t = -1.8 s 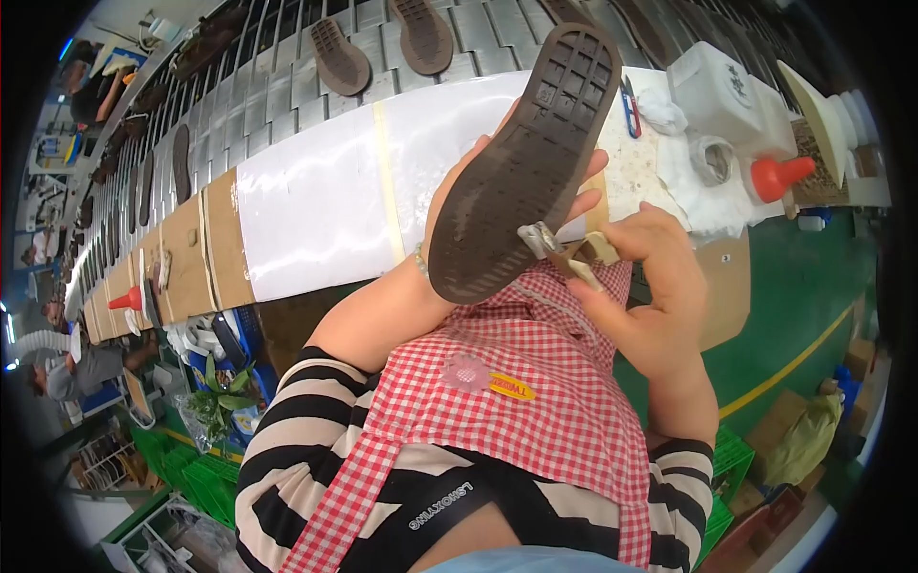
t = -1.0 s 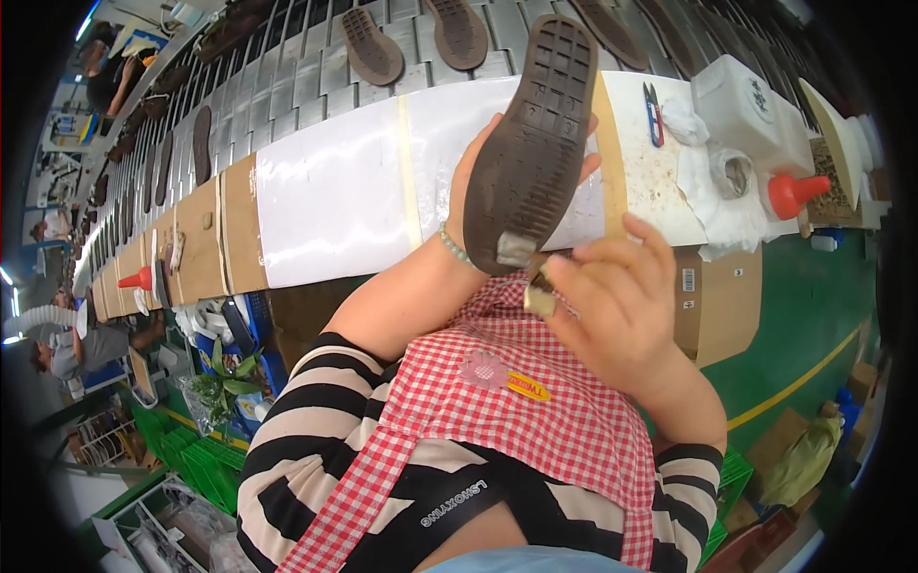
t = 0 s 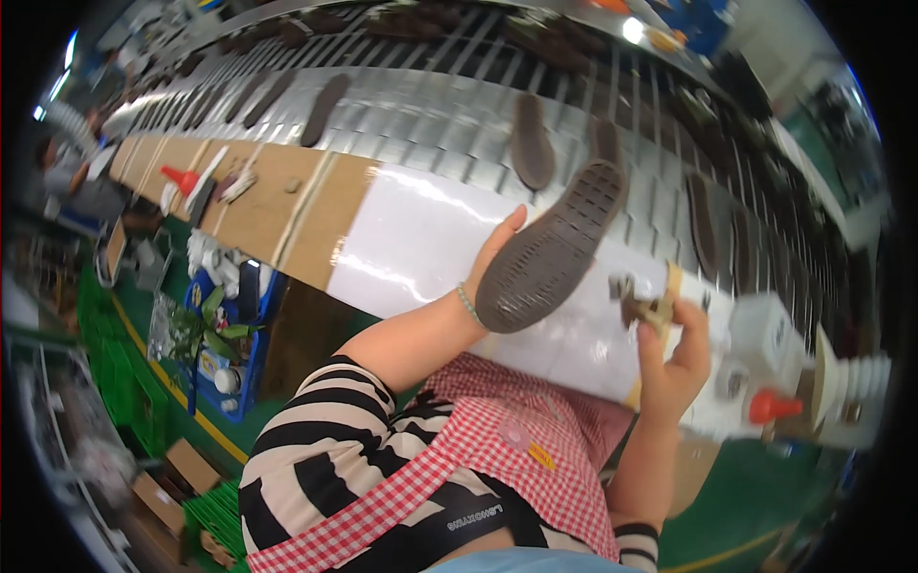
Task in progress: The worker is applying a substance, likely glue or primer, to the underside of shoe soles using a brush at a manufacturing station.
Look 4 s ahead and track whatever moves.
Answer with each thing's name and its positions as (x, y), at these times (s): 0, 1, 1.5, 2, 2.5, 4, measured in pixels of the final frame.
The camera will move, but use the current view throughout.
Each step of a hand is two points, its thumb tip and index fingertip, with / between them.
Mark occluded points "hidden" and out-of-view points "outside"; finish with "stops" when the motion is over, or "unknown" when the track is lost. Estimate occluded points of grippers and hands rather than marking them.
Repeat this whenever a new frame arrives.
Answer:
brown rubber shoe sole: (554, 248) (442, 148) stops
brown rubber shoe sole: (324, 110) (362, 118) (598, 167) (655, 287) (622, 302) (660, 321)
small metal brush with taped handle: (641, 305) (596, 370) (720, 383) (750, 380) (740, 370) (588, 379)
left hand: (520, 207)/(580, 219) (368, 142)/(356, 146) (490, 188)/(577, 161) (565, 246)/(619, 248) (560, 272)/(597, 278) (610, 309)/(637, 323)
right hand: (640, 328)/(667, 297) (597, 380)/(607, 350) (717, 402)/(740, 380) (754, 387)/(770, 376) (742, 380)/(758, 368) (608, 401)/(612, 375)

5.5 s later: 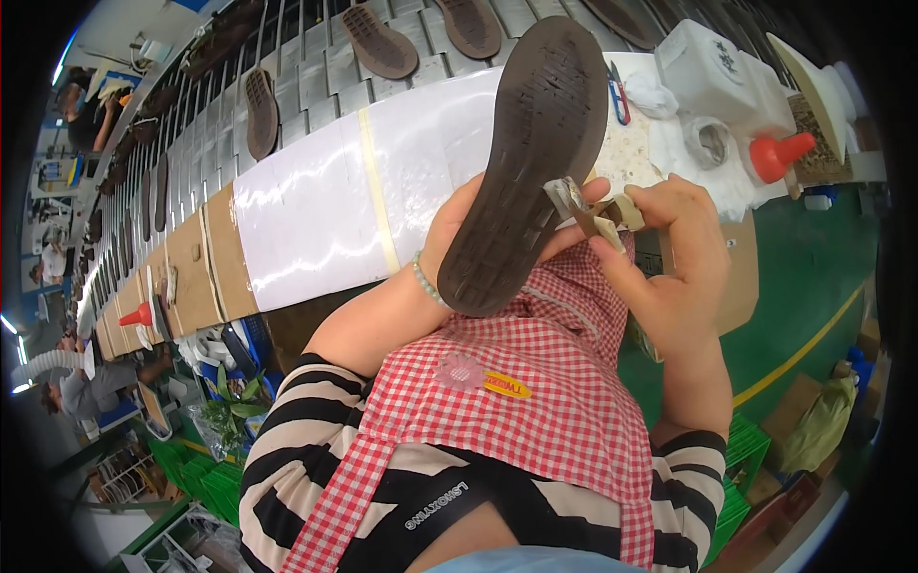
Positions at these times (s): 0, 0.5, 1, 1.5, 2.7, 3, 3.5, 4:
brown rubber shoe sole: (526, 165) (525, 182) (447, 109) (440, 183) (537, 169) (535, 175) (539, 191) (545, 194)
small metal brush with taped handle: (591, 213) (628, 198) (750, 150) (721, 148) (500, 246) (490, 261) (487, 279) (522, 269)
left hand: (505, 155)/(570, 152) (502, 180)/(566, 173) (433, 102)/(460, 58) (383, 158)/(461, 154) (504, 163)/(549, 142) (502, 162)/(546, 149) (523, 177)/(559, 158) (539, 192)/(573, 170)
right hand: (600, 245)/(630, 205) (639, 221)/(660, 175) (753, 159)/(773, 141) (719, 155)/(728, 132) (551, 257)/(534, 223) (545, 274)/(523, 245) (546, 296)/(523, 279) (575, 295)/(554, 275)

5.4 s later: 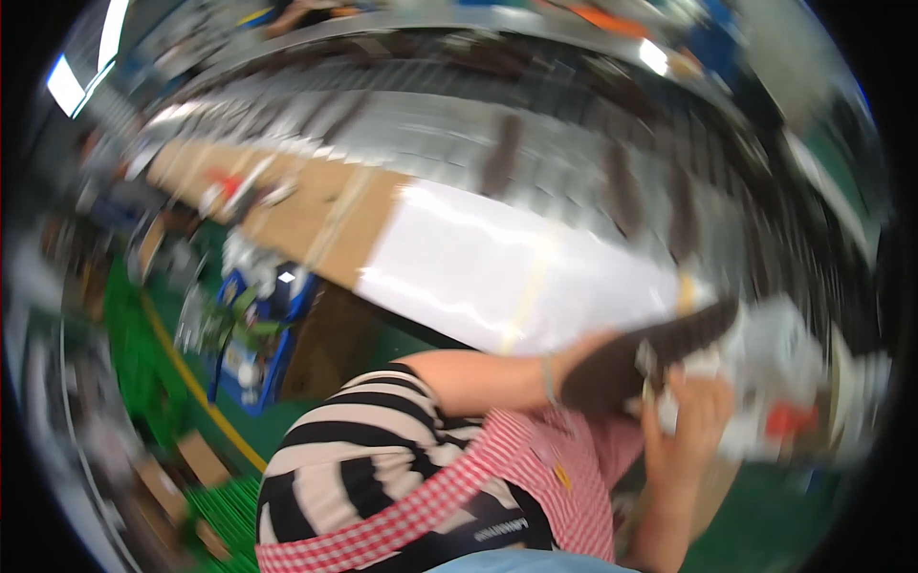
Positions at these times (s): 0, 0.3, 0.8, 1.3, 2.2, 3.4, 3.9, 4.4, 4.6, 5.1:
brown rubber shoe sole: (645, 355) (608, 311) (418, 166) (491, 114) stops
small metal brush with taped handle: (651, 372) (648, 313) (590, 311) (647, 314) (642, 322) stops
small block wrapped in brown tape: hidden hidden hidden hidden (779, 419) (732, 275) (723, 285) (729, 311) (727, 306) (729, 302)
left hand: (649, 358)/(675, 349) (587, 264)/(627, 286) (399, 152)/(428, 150) (383, 102)/(388, 104) (727, 183)/(726, 180) (709, 274)/(721, 251) (702, 282)/(709, 260) (716, 316)/(731, 289) (715, 314)/(734, 290) (724, 313)/(740, 294)
right hand: (657, 403)/(679, 373) (667, 334)/(687, 295) (606, 339)/(620, 308) (629, 345)/(651, 332) (765, 442)/(778, 442) (759, 366)/(798, 362) (751, 344)/(794, 359) (756, 349)/(802, 359) (750, 350)/(798, 358) (744, 350)/(795, 357)

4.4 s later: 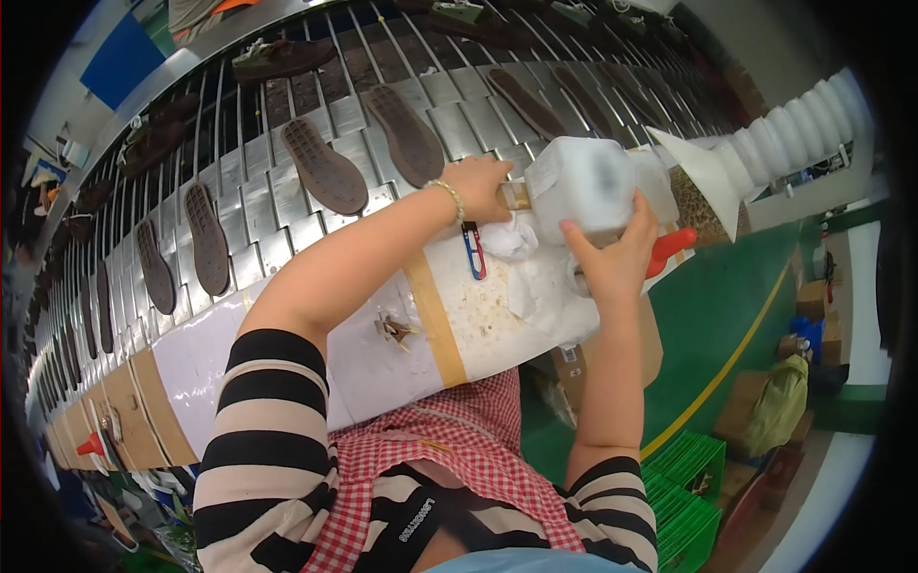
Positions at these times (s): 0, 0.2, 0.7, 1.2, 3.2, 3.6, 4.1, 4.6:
brown rubber shoe sole: (105, 308) (105, 308) (105, 308) (105, 308) (119, 322) (239, 350) (330, 360) (289, 354)
small metal brush with taped handle: (394, 331) (394, 331) (394, 331) (394, 331) (394, 331) (443, 354) (600, 309) (564, 286)
small block wrapped in brown tape: (516, 195) (512, 192) (510, 186) (494, 177) stops
white plastic jug with black writing: (582, 188) (578, 192) (574, 192) (555, 184) stops
left hand: (504, 213)/(505, 170) (502, 211)/(509, 169) (512, 202)/(518, 167) (455, 196)/(461, 150) (98, 345)/(106, 307) (195, 335)/(237, 310) (280, 336)/(341, 326) (250, 345)/(291, 316)
right hand: (567, 225)/(641, 190) (561, 231)/(634, 193) (554, 236)/(628, 195) (588, 247)/(657, 212) (414, 308)/(421, 280) (464, 342)/(481, 298) (607, 305)/(627, 280) (569, 284)/(579, 260)

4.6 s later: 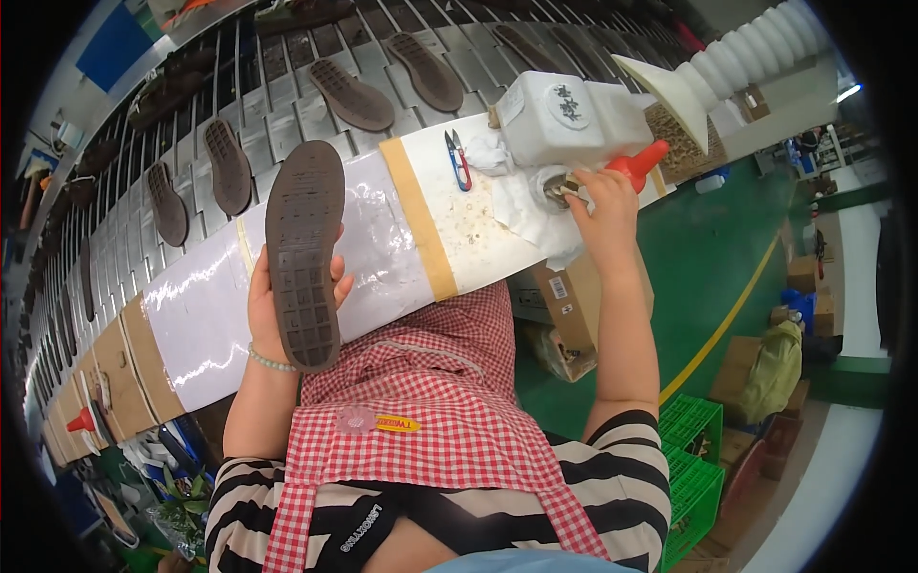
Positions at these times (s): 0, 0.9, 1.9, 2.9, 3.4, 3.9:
brown rubber shoe sole: (304, 255) (326, 278) (324, 301) (295, 323) (289, 309) (302, 313)
small metal brush with taped handle: (569, 188) (597, 198) (323, 337) (323, 379) (345, 374) (352, 356)
left hand: (265, 246)/(310, 215) (317, 249)/(365, 233) (330, 280)/(374, 269) (337, 272)/(384, 265) (320, 251)/(365, 229) (327, 259)/(375, 238)
right hand: (573, 196)/(580, 172) (605, 206)/(615, 173) (386, 333)/(347, 314) (382, 395)/(351, 394) (386, 387)/(384, 344) (393, 374)/(387, 339)

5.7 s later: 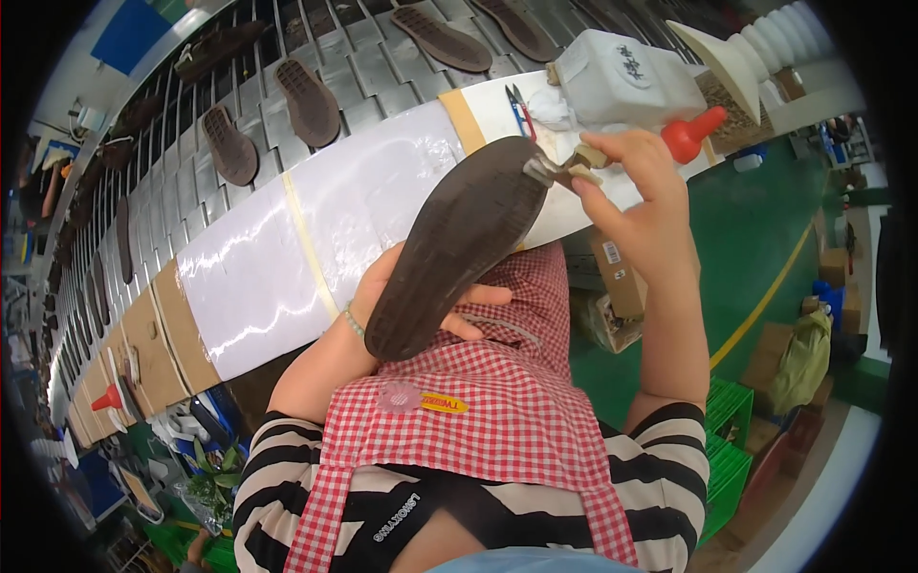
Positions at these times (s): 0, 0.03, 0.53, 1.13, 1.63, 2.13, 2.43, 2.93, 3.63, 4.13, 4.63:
brown rubber shoe sole: (456, 246) (455, 246) (382, 191) (432, 245) (439, 207) (428, 199) (428, 193) (444, 205) (407, 177) (424, 190) (433, 199)
small metal brush with taped handle: (565, 168) (566, 165) (552, 175) (432, 257) (416, 313) (424, 280) (426, 304) (419, 286) (462, 263) (476, 255) (520, 190)
left hand: (419, 228)/(483, 226) (419, 230)/(482, 227) (330, 177)/(372, 145) (386, 212)/(444, 194) (398, 188)/(440, 158) (390, 182)/(432, 149) (394, 179)/(435, 146) (411, 180)/(453, 150) (381, 164)/(409, 126) (432, 192)/(441, 148) (477, 232)/(472, 174)
right hand: (584, 184)/(592, 141) (586, 177)/(594, 135) (568, 199)/(581, 144) (468, 272)/(448, 230) (459, 313)/(425, 294) (463, 300)/(435, 273) (462, 311)/(434, 292) (464, 308)/(441, 295) (477, 285)/(490, 240) (496, 271)/(504, 228) (535, 214)/(544, 169)

